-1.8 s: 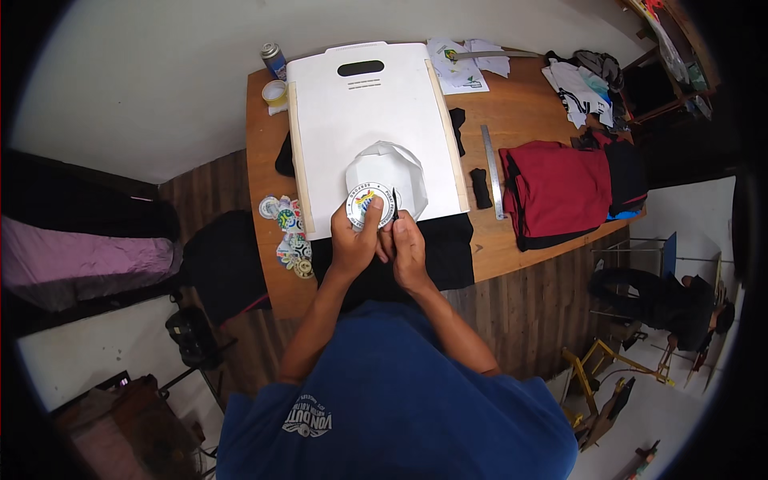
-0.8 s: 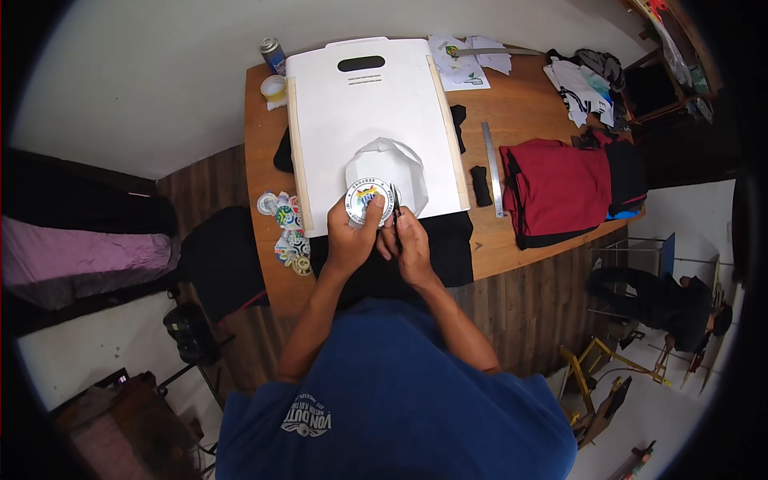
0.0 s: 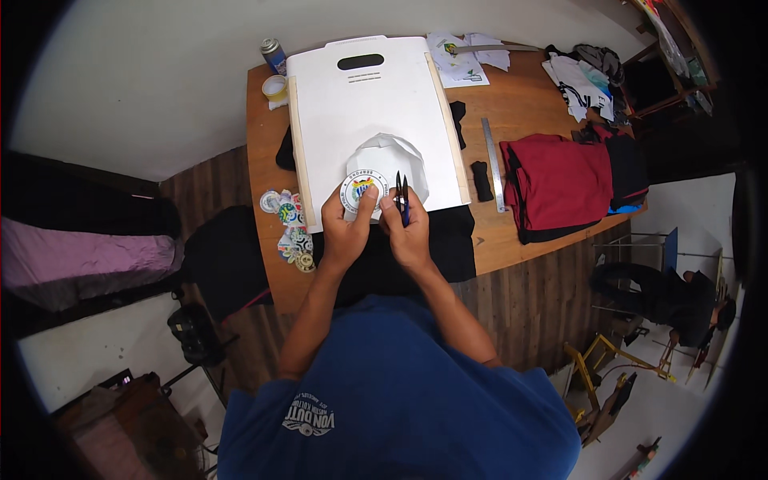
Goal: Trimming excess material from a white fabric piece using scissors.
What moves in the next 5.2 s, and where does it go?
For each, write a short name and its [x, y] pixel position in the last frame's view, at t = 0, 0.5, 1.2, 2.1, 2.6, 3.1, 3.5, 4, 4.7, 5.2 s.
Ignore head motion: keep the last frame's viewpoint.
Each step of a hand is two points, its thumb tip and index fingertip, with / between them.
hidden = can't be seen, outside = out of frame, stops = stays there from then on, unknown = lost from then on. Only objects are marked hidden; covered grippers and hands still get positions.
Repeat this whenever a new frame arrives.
right hand: [380, 197]/[379, 201] [400, 206]/[377, 220] [404, 200]/[381, 216] [406, 199]/[383, 215] [406, 199]/[385, 215] [406, 196]/[385, 203] [404, 199]/[382, 211] [402, 202]/[384, 220] unknown

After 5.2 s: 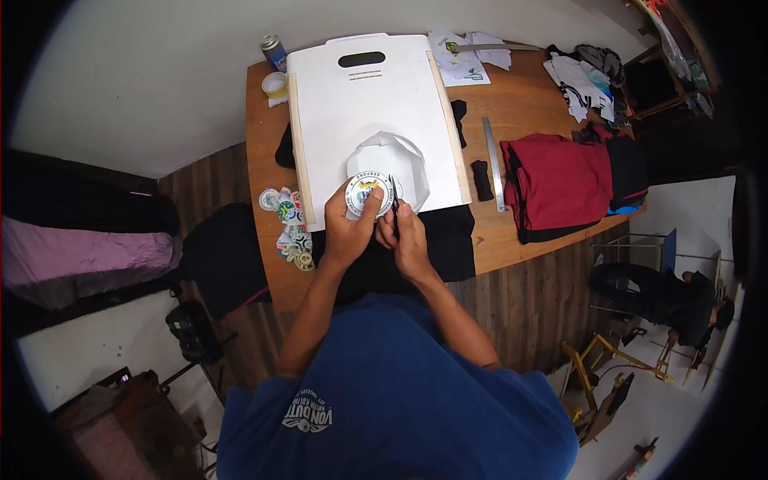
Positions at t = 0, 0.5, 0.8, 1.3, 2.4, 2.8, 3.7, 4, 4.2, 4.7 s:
blue-handled thread snips: [395, 200] [402, 198] [403, 196] [395, 205] [415, 201] [426, 186] [408, 194] stops
right hand: [403, 198]/[383, 218] [408, 195]/[385, 210] [387, 196]/[384, 198] [401, 207]/[384, 225] [390, 199]/[390, 197] [402, 181]/[403, 188] [414, 193]/[396, 210] [412, 195]/[400, 217] stops

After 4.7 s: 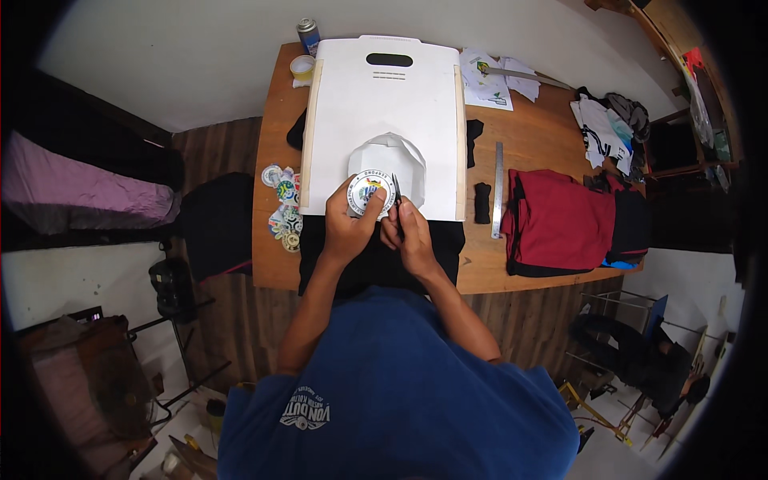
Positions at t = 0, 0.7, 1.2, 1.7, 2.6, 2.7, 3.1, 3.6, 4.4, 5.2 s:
right hand: [402, 198]/[389, 217] [402, 198]/[389, 217] [404, 197]/[390, 216] [402, 199]/[389, 216] [403, 196]/[390, 216] [402, 196]/[389, 216] [402, 195]/[390, 216] [387, 196]/[383, 199] [400, 199]/[385, 216] [401, 199]/[389, 217]

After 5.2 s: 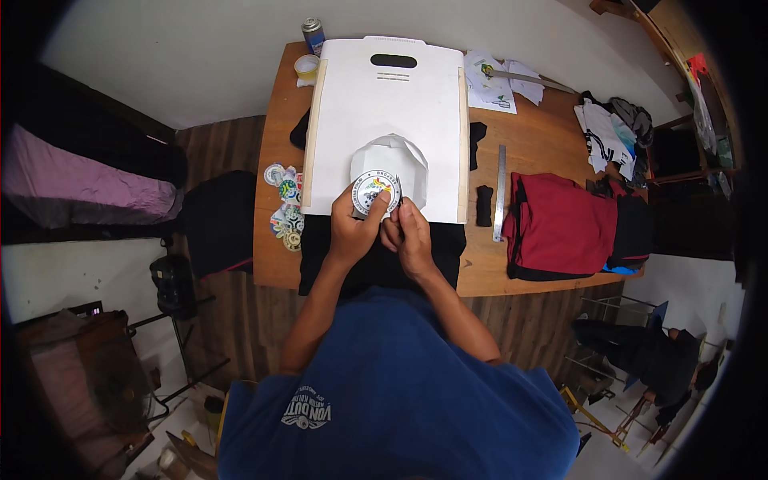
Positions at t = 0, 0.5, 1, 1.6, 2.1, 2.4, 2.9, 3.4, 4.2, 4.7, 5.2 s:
right hand: [404, 199]/[390, 217] [405, 199]/[392, 216] [402, 198]/[390, 217] [390, 200]/[387, 199] [402, 205]/[386, 220] stops

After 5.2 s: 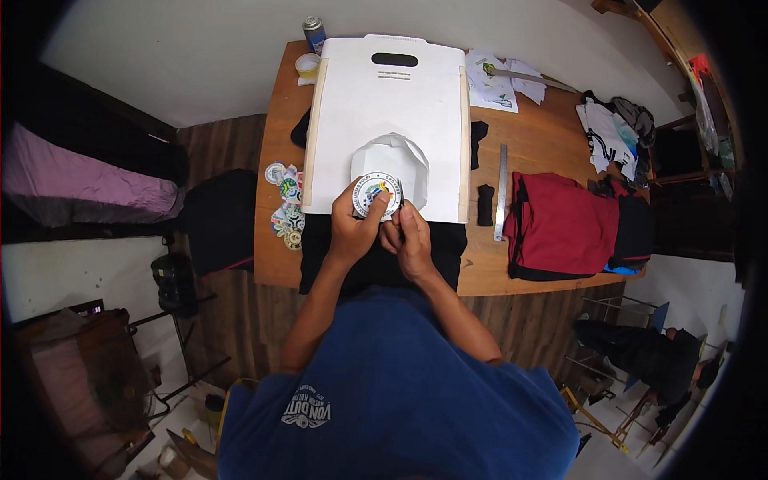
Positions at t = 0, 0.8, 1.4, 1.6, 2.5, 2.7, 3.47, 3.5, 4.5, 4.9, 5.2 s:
blue-handled thread snips: [402, 202] [403, 200] [401, 201] [401, 200] [400, 199] [401, 198] [400, 195] [400, 195] [436, 173] [428, 179] [413, 195]
right hand: [405, 200]/[392, 220] [406, 200]/[392, 219] [403, 202]/[389, 220] [404, 200]/[390, 219] [403, 200]/[389, 219] [404, 198]/[389, 216] [402, 195]/[388, 215] [403, 195]/[389, 215] [417, 174]/[403, 180] [403, 179]/[391, 180] [386, 188]/[384, 192]

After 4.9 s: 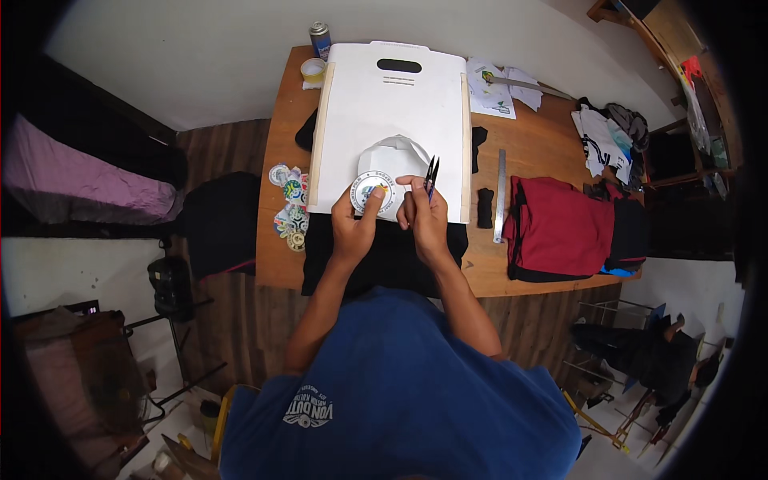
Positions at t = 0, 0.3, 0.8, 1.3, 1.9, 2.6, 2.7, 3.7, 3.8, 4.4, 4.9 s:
round white printed fabric patch: [374, 193] [376, 190] [372, 173] [372, 181] [364, 181] [370, 182] stops
blue-handled thread snips: [431, 180] [416, 195] [406, 187] [417, 181] [395, 194] stops
left hand: [374, 188]/[377, 184] [374, 185]/[378, 182] [373, 167]/[378, 166] [376, 176]/[381, 174] [368, 177]/[373, 174] [373, 180]/[377, 180] stops
right hand: [407, 179]/[395, 181] [390, 189]/[387, 192] [386, 180]/[380, 187] [414, 178]/[399, 178] [379, 192]/[376, 193] [395, 202]/[374, 204] stops

